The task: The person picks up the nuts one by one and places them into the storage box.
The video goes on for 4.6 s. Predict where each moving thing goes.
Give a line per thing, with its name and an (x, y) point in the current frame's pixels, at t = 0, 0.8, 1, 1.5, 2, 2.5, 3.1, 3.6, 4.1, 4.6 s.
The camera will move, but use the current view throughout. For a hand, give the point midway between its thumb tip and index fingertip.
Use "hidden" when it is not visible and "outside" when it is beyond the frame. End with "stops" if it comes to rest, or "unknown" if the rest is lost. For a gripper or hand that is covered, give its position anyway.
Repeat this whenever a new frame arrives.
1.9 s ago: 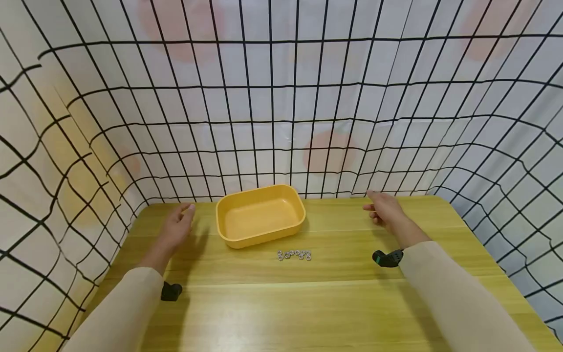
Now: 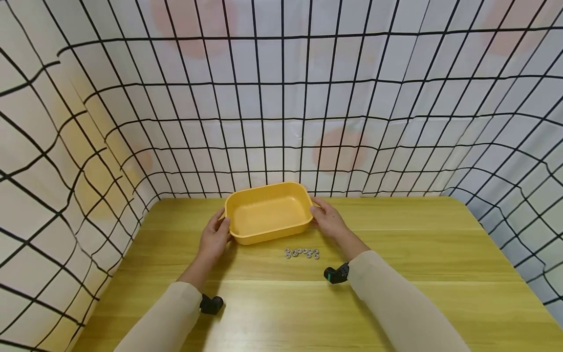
yellow plastic storage box: (269, 212) (272, 211) (275, 211) (287, 209) (296, 210) stops
left hand: (230, 212) (232, 208) (235, 207) (248, 203) (257, 202) (259, 204) (259, 204) (261, 206) (260, 210) (261, 211)
right hand: (316, 201) (319, 201) (322, 202) (335, 204) (343, 208) (345, 209) (346, 208) (350, 210) (354, 227) (335, 248)

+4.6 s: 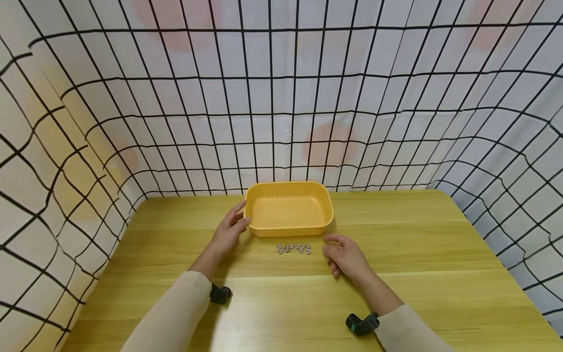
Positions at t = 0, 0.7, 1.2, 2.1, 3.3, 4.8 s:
small silver hex nut: (309, 252) (309, 252) (307, 252) (307, 254) (292, 201) (290, 202)
right hand: (326, 242) (313, 254) (310, 254) (309, 256) (295, 203) (293, 203)

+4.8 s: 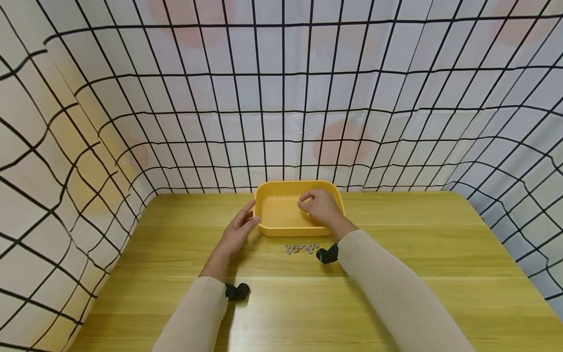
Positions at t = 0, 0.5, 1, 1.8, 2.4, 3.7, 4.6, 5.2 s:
small silver hex nut: (317, 246) (317, 246) (317, 246) (317, 246) (317, 246) (317, 247) (318, 248) (318, 232)
right hand: (303, 203) (303, 200) (304, 192) (324, 212) (329, 238) (319, 248) (321, 249) (320, 233)

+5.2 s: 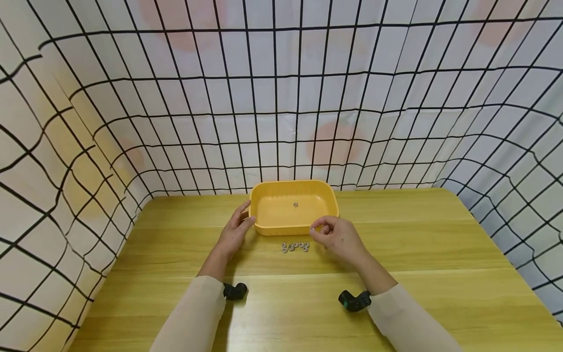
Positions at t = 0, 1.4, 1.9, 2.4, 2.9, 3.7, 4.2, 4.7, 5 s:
small silver hex nut: (312, 230) (295, 201) (294, 202) (295, 216) hidden hidden hidden hidden hidden
right hand: (314, 231) (298, 203) (297, 203) (297, 201) (298, 201) (303, 199) (308, 215) (312, 240) (313, 245)

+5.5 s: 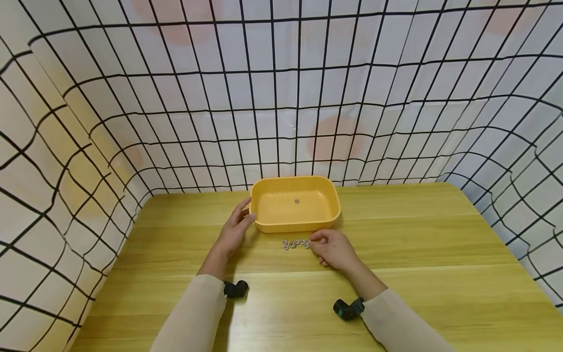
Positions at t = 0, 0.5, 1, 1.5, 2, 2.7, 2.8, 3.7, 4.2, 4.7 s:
small silver hex nut: (309, 243) (308, 243) (309, 242) (308, 233) (310, 217) (305, 201) (305, 201) (301, 198) (301, 197) (299, 212)
right hand: (312, 242) (311, 245) (311, 245) (311, 236) (313, 218) (308, 202) (308, 201) (305, 197) stops

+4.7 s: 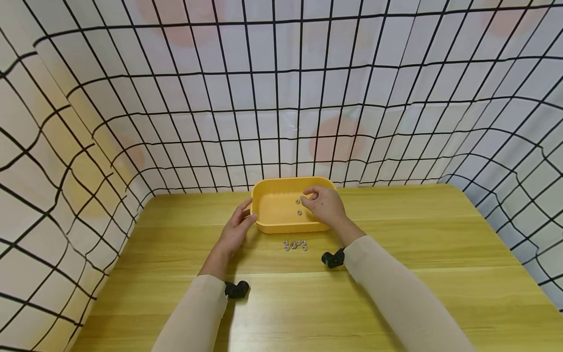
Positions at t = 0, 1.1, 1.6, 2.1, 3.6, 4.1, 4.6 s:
small silver hex nut: (305, 248) (305, 248) (305, 248) (305, 248) (303, 249) (307, 239) (313, 220)
right hand: (306, 197) (312, 200) (320, 229) (316, 248) (305, 252) (310, 242) (316, 222)

